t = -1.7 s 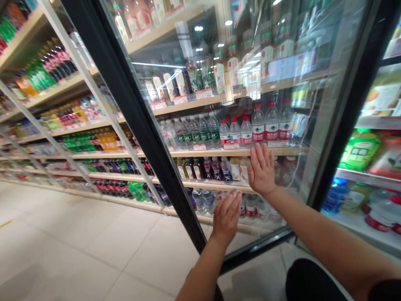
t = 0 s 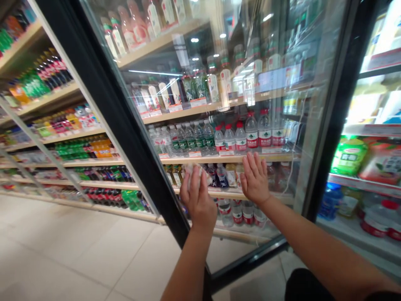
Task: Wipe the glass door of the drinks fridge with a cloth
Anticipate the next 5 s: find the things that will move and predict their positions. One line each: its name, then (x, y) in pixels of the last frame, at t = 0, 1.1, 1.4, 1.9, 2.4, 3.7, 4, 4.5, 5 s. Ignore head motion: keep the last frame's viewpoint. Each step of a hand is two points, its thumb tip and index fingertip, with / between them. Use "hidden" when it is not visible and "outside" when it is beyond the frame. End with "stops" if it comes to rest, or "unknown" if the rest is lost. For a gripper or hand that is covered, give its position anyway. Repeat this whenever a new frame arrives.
small crumpled pale cloth: (195, 172) (218, 171) (232, 147) (215, 158) (209, 160) (237, 143) (234, 157) (216, 157) (229, 130)
left hand: (208, 191)/(210, 176) (230, 191)/(219, 181) (213, 190)/(208, 176) (218, 188)/(205, 175) stops
right hand: (242, 175)/(245, 159) (226, 182)/(222, 163) (239, 165)/(234, 150) (220, 172)/(210, 157) (216, 171)/(204, 158) (242, 163)/(232, 148) (233, 169)/(227, 158) (224, 169)/(213, 160) (233, 148)/(221, 136)

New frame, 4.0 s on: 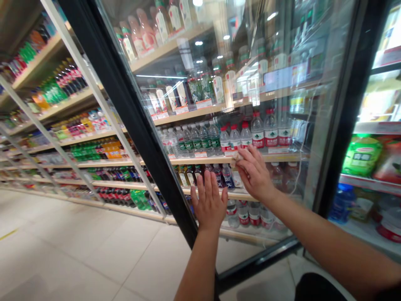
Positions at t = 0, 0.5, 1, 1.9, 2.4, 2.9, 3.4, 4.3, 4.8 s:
small crumpled pale cloth: (241, 156) (224, 156) (236, 130) (222, 151) (216, 158) (225, 150) (229, 132) (235, 140) (241, 153)
right hand: (240, 168)/(234, 157) (231, 168)/(222, 159) (240, 147)/(229, 135) (226, 162)/(217, 150) (222, 168)/(210, 157) (229, 165)/(217, 155) (232, 151)/(221, 138) (236, 156)/(227, 144) (242, 162)/(235, 150)

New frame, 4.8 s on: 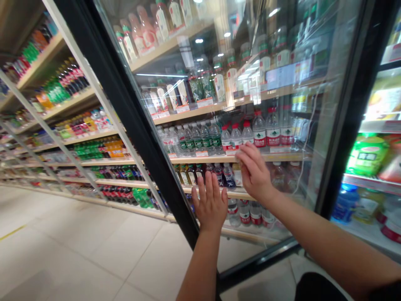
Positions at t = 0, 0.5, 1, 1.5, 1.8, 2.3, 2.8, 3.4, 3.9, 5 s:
small crumpled pale cloth: (242, 153) (229, 156) (213, 141) (233, 132) (227, 151) (214, 146) (223, 131) (225, 155) (216, 145) (239, 159)
right hand: (243, 162)/(236, 149) (232, 166)/(222, 155) (218, 156)/(205, 143) (233, 151)/(223, 137) (230, 163)/(218, 151) (216, 162)/(202, 151) (221, 154)/(206, 144) (223, 168)/(213, 156) (218, 160)/(205, 148) (240, 171)/(231, 159)

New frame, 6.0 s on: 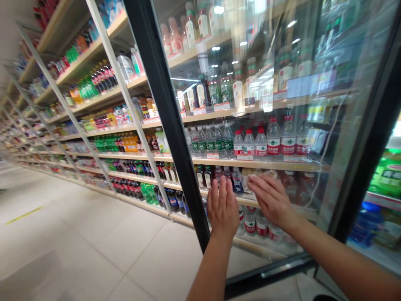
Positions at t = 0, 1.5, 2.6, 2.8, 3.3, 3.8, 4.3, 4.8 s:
small crumpled pale cloth: (258, 179) (250, 163) (261, 190) (252, 214) (251, 214) (258, 183) (259, 165) (254, 163)
right hand: (257, 191)/(249, 180) (249, 174)/(241, 160) (258, 207)/(249, 198) (255, 216)/(244, 208) (251, 218)/(241, 212) (254, 198)/(247, 189) (255, 184)/(250, 172) (252, 175)/(245, 162)

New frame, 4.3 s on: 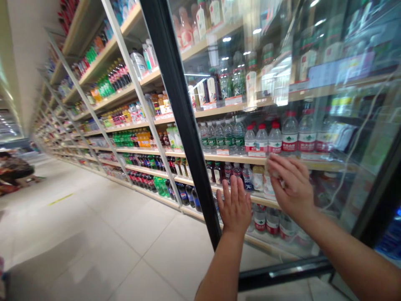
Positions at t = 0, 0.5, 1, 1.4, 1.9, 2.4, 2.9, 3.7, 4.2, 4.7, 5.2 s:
small crumpled pale cloth: (277, 163) (271, 161) (259, 170) (271, 170) (296, 156) (328, 146) (345, 157) (286, 197) (272, 183) (265, 171) (253, 170)
right hand: (271, 183)/(267, 170) (268, 174)/(261, 159) (256, 175)/(247, 161) (269, 174)/(259, 160) (292, 168)/(285, 154) (318, 159)/(317, 144) (330, 168)/(337, 154) (285, 208)/(274, 197) (271, 201)/(263, 190) (259, 181)/(251, 168) (245, 187)/(236, 170)

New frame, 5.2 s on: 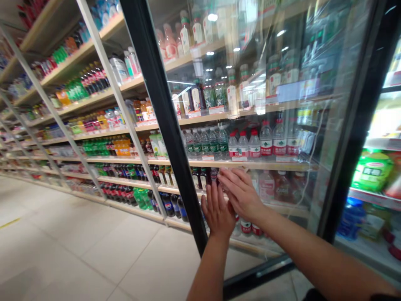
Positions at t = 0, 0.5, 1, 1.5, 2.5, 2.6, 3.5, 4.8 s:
small crumpled pale cloth: (233, 173) (237, 190) (254, 179) (255, 177) (227, 174) (227, 176) (234, 181) (241, 176)
left hand: (228, 201)/(221, 189) (242, 196)/(246, 185) (255, 191)/(262, 177) (256, 191)/(263, 177) (234, 194)/(238, 178) (236, 195)/(238, 180) (242, 195)/(244, 188) (245, 193)/(251, 179)
right hand: (227, 189)/(218, 174) (269, 169)/(277, 151) (268, 172)/(277, 156) (270, 173)/(277, 157) stops

